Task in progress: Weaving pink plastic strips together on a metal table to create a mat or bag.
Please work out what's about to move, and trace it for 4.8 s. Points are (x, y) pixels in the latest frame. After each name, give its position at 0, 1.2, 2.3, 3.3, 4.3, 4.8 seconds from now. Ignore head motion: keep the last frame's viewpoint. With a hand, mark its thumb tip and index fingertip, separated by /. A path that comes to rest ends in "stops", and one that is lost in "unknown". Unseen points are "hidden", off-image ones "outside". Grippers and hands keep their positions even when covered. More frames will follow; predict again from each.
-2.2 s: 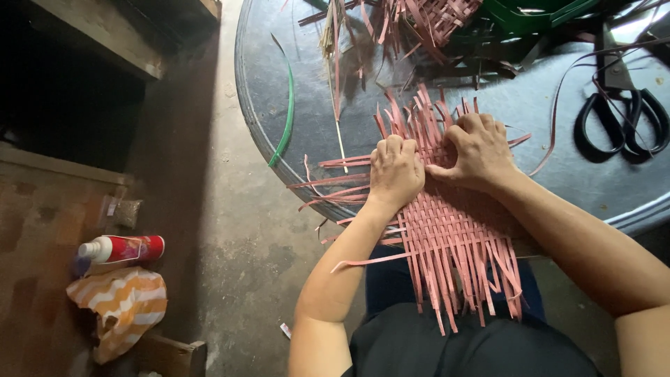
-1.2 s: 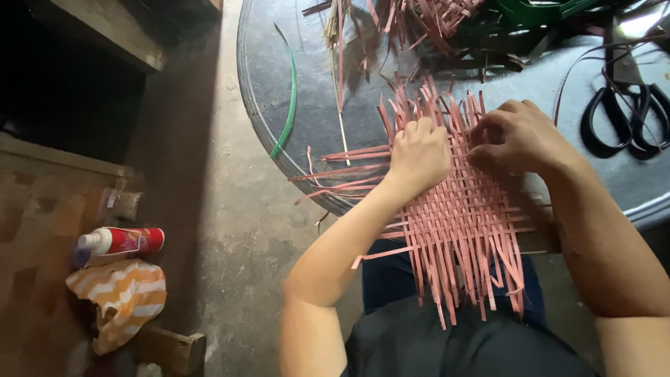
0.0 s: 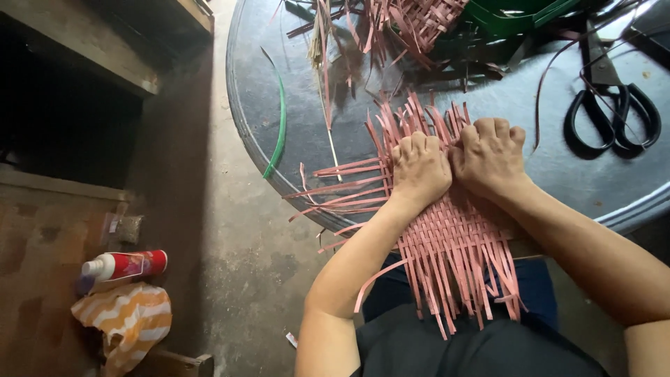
left hand: (444, 157)/(434, 153) (398, 163)/(392, 153) (399, 167)/(391, 161) (425, 166)/(424, 154) (428, 173)/(435, 160) (423, 168)/(419, 156)
right hand: (455, 152)/(470, 145) (415, 168)/(415, 148) (423, 170)/(429, 148) (436, 175)/(443, 146) stops

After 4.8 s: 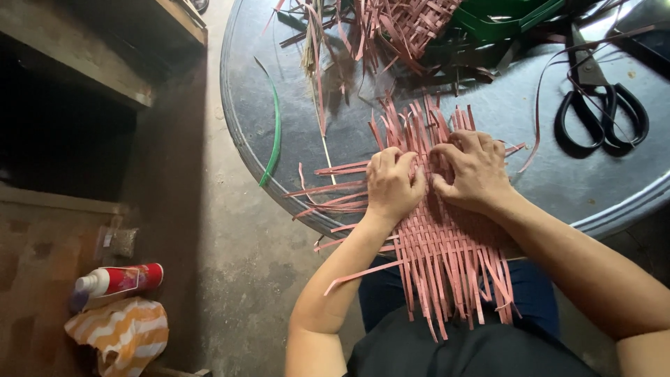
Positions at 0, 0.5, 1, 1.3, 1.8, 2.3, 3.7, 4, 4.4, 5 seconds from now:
left hand: (419, 171)/(415, 159) (424, 170)/(425, 158) (416, 172)/(405, 158) (416, 172)/(405, 157) (403, 168)/(403, 158) (404, 169)/(394, 161) (408, 168)/(396, 157) (415, 171)/(414, 167) (433, 167)/(423, 156) (430, 164)/(424, 156)
right hand: (434, 180)/(436, 151) (436, 181)/(433, 152) (442, 173)/(448, 149) (439, 172)/(442, 152) (421, 169)/(413, 155) (419, 166)/(414, 151) (442, 173)/(457, 141) (443, 177)/(467, 146) (445, 174)/(470, 145) (446, 174)/(472, 149)

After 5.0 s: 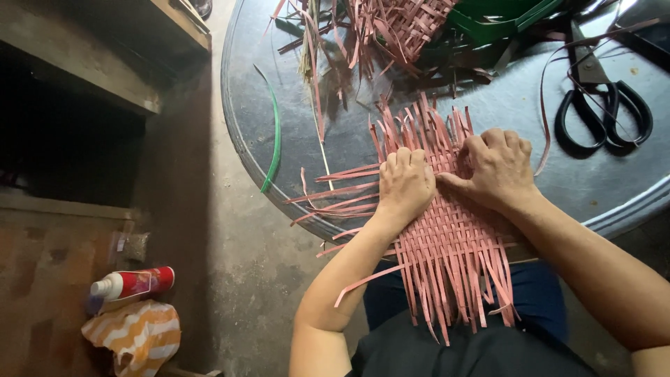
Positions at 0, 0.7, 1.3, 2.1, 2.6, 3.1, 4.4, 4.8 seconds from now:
pink woven mat in progress: (439, 213) (435, 214) (437, 212) (421, 211) (421, 211) (421, 211) (427, 212) (428, 209)
long pink plastic strip: (315, 78) (315, 78) (315, 78) (313, 83) (293, 105) hidden (551, 127) (551, 133)
left hand: (427, 171)/(420, 163) (439, 199)/(406, 158) (435, 199)/(404, 156) (316, 123)/(317, 124) (302, 126)/(300, 127) (351, 135)/(355, 141) (435, 167)/(441, 145) (441, 140)/(442, 133)
right hand: (443, 180)/(468, 154) (436, 185)/(448, 140) (470, 100)/(476, 90) (505, 80)/(506, 78) (498, 84)/(499, 82) (430, 171)/(433, 157) (475, 130)/(478, 130) (473, 129)/(472, 128)

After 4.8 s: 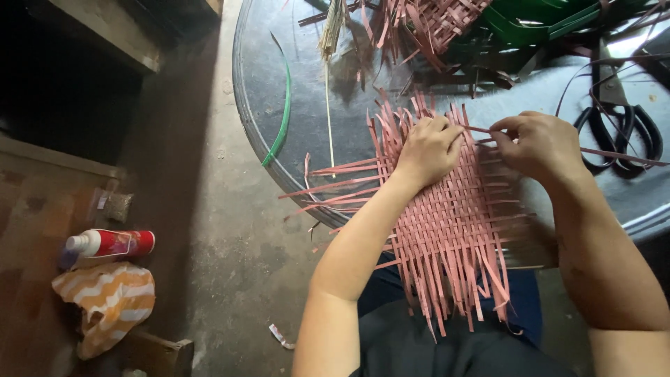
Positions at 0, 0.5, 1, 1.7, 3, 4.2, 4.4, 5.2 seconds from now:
long pink plastic strip: (574, 148) (563, 131) (555, 145) (578, 142) (571, 139) stops
left hand: (461, 140)/(462, 133) (462, 148)/(457, 134) (459, 150)/(457, 132) (464, 146)/(467, 133) (463, 147)/(455, 130) (470, 158)/(456, 131) (469, 159)/(455, 130) (455, 154)/(456, 123)
right hand: (495, 133)/(492, 132) (482, 113)/(482, 109) (467, 117)/(465, 111) (498, 121)/(487, 123) (482, 132)/(487, 130) (484, 131)/(476, 131) stops

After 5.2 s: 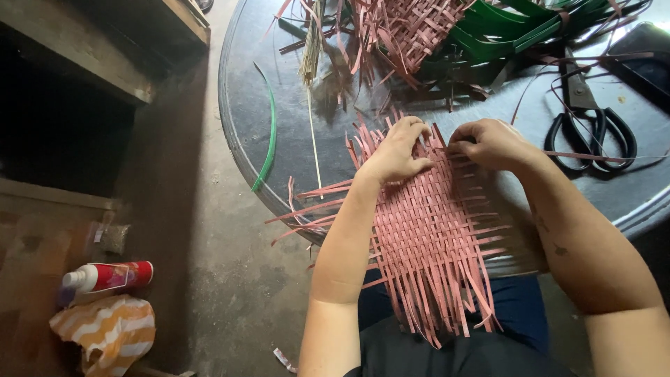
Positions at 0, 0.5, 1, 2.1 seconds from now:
left hand: (431, 166)/(429, 137) (425, 154)/(428, 141) (428, 143)/(426, 129) (428, 140)/(420, 125)

